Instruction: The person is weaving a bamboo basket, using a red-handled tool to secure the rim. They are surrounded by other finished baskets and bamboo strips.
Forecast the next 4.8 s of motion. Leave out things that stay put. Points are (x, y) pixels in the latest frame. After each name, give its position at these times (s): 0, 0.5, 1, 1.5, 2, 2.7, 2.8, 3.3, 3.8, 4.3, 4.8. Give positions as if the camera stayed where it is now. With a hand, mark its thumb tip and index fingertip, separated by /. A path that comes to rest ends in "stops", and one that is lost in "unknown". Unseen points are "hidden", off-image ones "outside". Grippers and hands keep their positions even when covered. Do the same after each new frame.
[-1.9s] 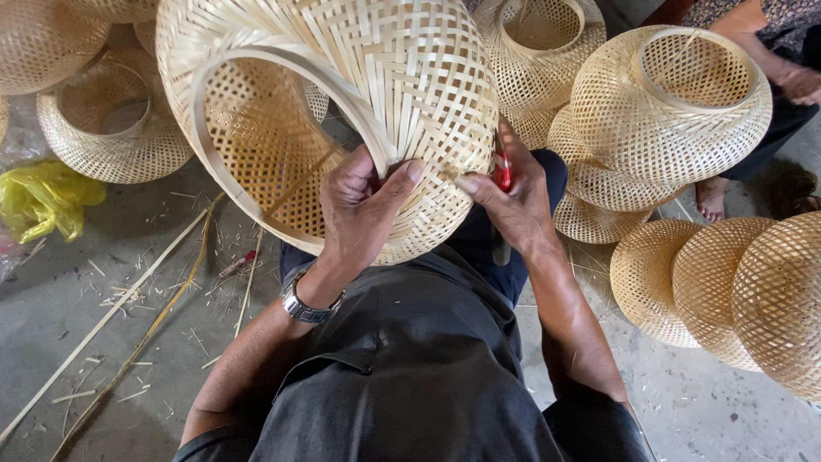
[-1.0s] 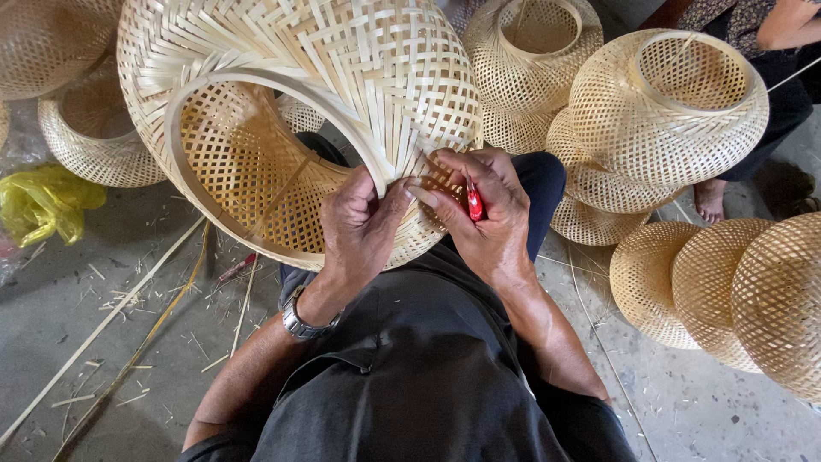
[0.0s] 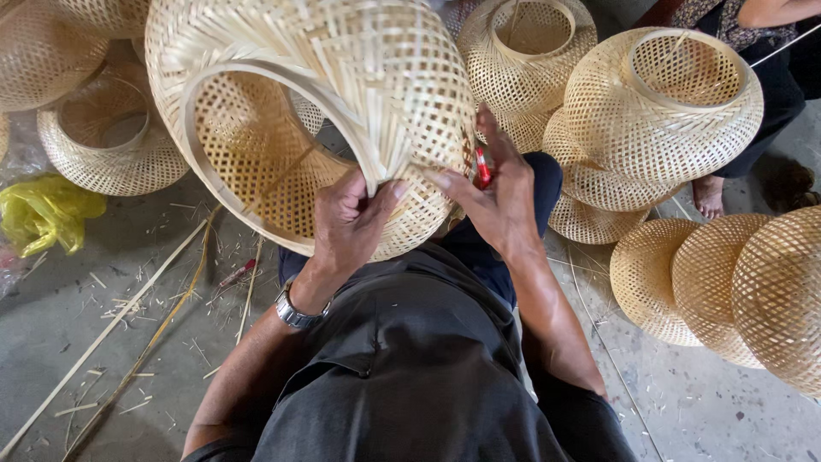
round woven bamboo basket: (312, 113) (309, 132) (252, 106) (258, 105) (291, 104) (263, 95) (255, 97) (255, 98) (268, 97) (293, 100) (305, 121)
small red tool: (482, 166) (474, 168) (461, 167) (433, 173) (446, 180) (455, 186) (447, 186) (440, 179) (460, 161) (468, 143) (472, 160)
knife with a pale wooden handle: hidden (479, 248) (507, 232) (545, 211) (532, 215) (555, 228) (557, 227) (559, 220) (517, 226) (486, 230) (480, 233)
left hand: (402, 184)/(399, 167) (309, 120)/(327, 108) (352, 108)/(356, 85) (368, 126)/(369, 105) (358, 135)/(364, 117) (364, 116)/(368, 97) (370, 119)/(371, 94) (383, 129)/(381, 99) (368, 140)/(371, 115) (377, 175)/(389, 156) (311, 152)/(336, 147)
right hand: (433, 173)/(480, 104) (431, 175)/(458, 124) (462, 173)/(470, 128) (423, 191)/(429, 126) (435, 185)/(412, 154) (446, 201)/(472, 126) (441, 203)/(466, 127) (434, 196)/(455, 119) (451, 175)/(484, 110) (413, 191)/(481, 72) (424, 193)/(475, 96)

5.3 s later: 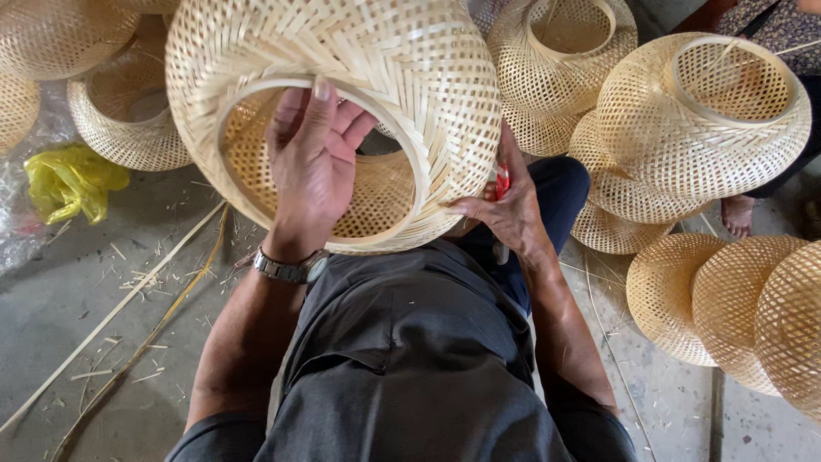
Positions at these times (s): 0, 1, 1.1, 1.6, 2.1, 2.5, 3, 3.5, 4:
round woven bamboo basket: (333, 113) (282, 96) (274, 98) (271, 110) (277, 109) (269, 109) (270, 117) (273, 115) (316, 118)
small red tool: (502, 181) (461, 152) (446, 160) (467, 154) (457, 158) (449, 161) (477, 150) (501, 140) (494, 179)
knife with a pale wooden handle: (500, 249) hidden hidden (540, 231) (548, 235) (554, 238) (539, 239) (509, 247) (484, 254)
left hand: (320, 91)/(334, 73) (361, 119)/(366, 92) (367, 120)/(370, 92) (374, 123)/(377, 116) (365, 126)/(373, 103) (379, 134)/(382, 114) (379, 128)/(381, 113) (365, 133)/(371, 104) (394, 147)/(384, 135)
right hand: (452, 208)/(502, 117) (467, 160)/(475, 103) (447, 175)/(461, 109) (443, 176)/(433, 123) (503, 140)/(511, 100) (442, 175)/(473, 99) (431, 183)/(421, 134) (497, 149)/(514, 112) (441, 193)/(488, 120)

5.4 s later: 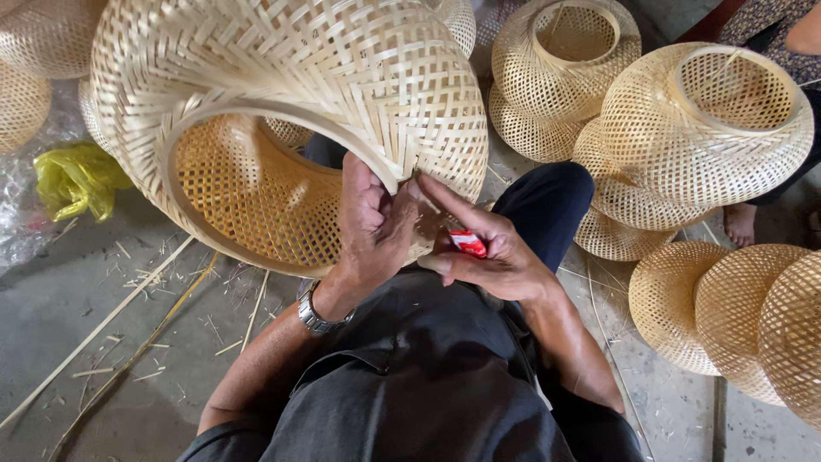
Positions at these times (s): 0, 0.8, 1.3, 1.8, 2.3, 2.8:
round woven bamboo basket: (290, 126) (296, 122) (292, 126) (301, 129) (303, 130) (310, 127)
small red tool: (467, 243) (455, 250) (510, 208) (494, 196) (495, 200) (490, 208)
left hand: (415, 183)/(396, 143) (422, 184)/(396, 141) (399, 179)/(373, 137) (378, 178)/(384, 175) (373, 176)/(369, 140) (374, 161)/(381, 154)
right hand: (434, 269)/(428, 180) (426, 277)/(422, 173) (465, 208)/(477, 168) (442, 214)/(488, 137) (436, 220)/(480, 140) (437, 221)/(485, 145)

